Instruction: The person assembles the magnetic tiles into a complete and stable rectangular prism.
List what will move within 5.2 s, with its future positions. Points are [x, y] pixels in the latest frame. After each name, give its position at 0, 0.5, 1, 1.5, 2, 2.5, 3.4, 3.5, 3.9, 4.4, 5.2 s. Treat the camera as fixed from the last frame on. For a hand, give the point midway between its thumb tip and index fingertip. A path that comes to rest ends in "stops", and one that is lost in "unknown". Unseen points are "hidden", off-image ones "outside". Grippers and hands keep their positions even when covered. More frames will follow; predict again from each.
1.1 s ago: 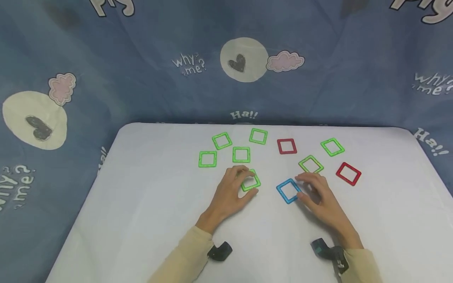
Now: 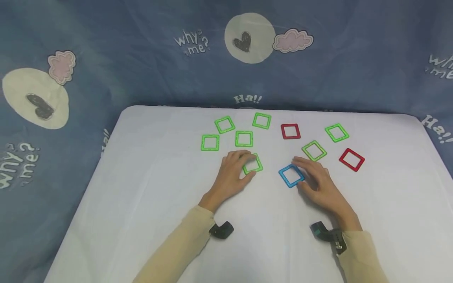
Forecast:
green square magnetic tile: [252, 164] [252, 165] [253, 166] [255, 170] [256, 174] [258, 175] [259, 177] stops
blue square magnetic tile: [292, 175] [291, 176] [291, 177] [290, 176] [290, 175] [289, 174] [283, 178] stops
left hand: [248, 164] [248, 165] [250, 167] [251, 172] [253, 175] [254, 175] [256, 177] stops
right hand: [288, 174] [286, 176] [286, 176] [285, 176] [285, 177] [284, 177] [277, 181] stops

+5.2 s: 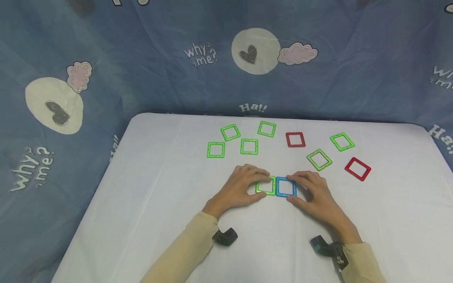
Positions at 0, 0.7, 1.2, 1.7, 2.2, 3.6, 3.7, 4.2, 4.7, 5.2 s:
green square magnetic tile: [266, 186] [266, 185] [266, 185] [266, 185] [266, 185] [266, 185] [266, 185] [266, 185] [265, 182] [265, 176]
left hand: [262, 186] [260, 177] [253, 159] [252, 151] [248, 151] [249, 152] [249, 152] stops

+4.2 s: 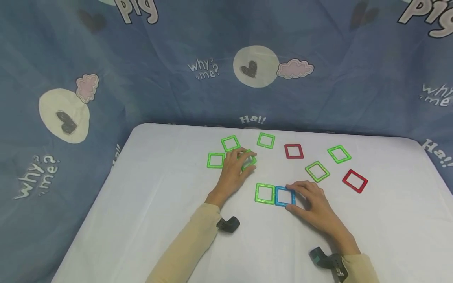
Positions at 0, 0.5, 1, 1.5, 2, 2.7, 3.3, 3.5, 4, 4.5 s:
green square magnetic tile: [265, 194] [265, 191] [264, 185] [264, 182] stops
blue square magnetic tile: [285, 197] [285, 194] [284, 189] [283, 185] [284, 181] stops
green square magnetic tile: [248, 160] [247, 159] [247, 159] [248, 159] [250, 160] [253, 166] [256, 172] stops
left hand: [248, 160] [248, 159] [247, 159] [248, 159] [249, 161] [250, 167] [252, 174] [253, 174] [250, 169] [251, 169]
right hand: [280, 197] [279, 195] [278, 190] [278, 186] stops

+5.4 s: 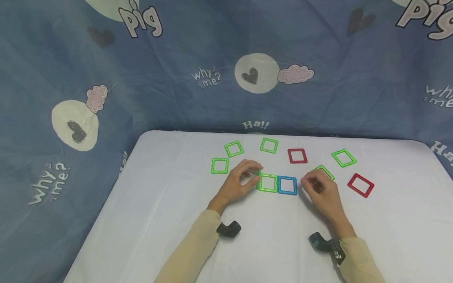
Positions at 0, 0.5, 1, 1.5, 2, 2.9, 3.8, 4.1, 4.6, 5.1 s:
red square magnetic tile: [361, 186] [361, 186] [361, 186] [361, 186] [361, 186] [360, 186] [359, 184] [358, 183] [356, 179] [345, 174]
right hand: [295, 181] [312, 176] [339, 172] [356, 173] [362, 177] [358, 181] [360, 177] [359, 175] [357, 171] [346, 168]

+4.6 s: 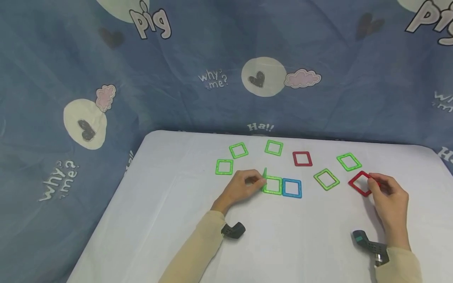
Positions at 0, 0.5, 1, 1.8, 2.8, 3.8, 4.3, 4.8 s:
red square magnetic tile: [362, 183] [352, 178] [341, 175] [323, 172] [305, 171] [292, 170] [285, 169] [278, 170]
right hand: [362, 175] [351, 172] [340, 169] [321, 167] [301, 167] [288, 166] [281, 165] [273, 165]

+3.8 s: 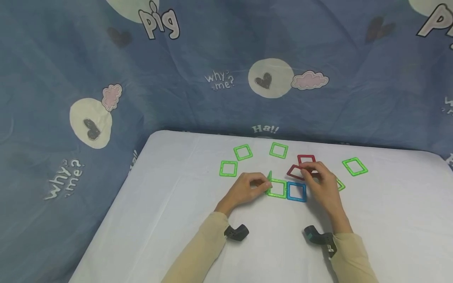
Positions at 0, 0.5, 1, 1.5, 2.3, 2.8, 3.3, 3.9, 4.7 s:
red square magnetic tile: [298, 173] [292, 172] [284, 173] [282, 173] stops
left hand: [264, 186] [264, 186] [264, 186] [264, 186] [264, 185] [263, 184] [262, 177] [267, 178] [266, 178]
right hand: [294, 169] [287, 167] [279, 168] [277, 169] [274, 171] [273, 173] [273, 174] [288, 171] [315, 169]

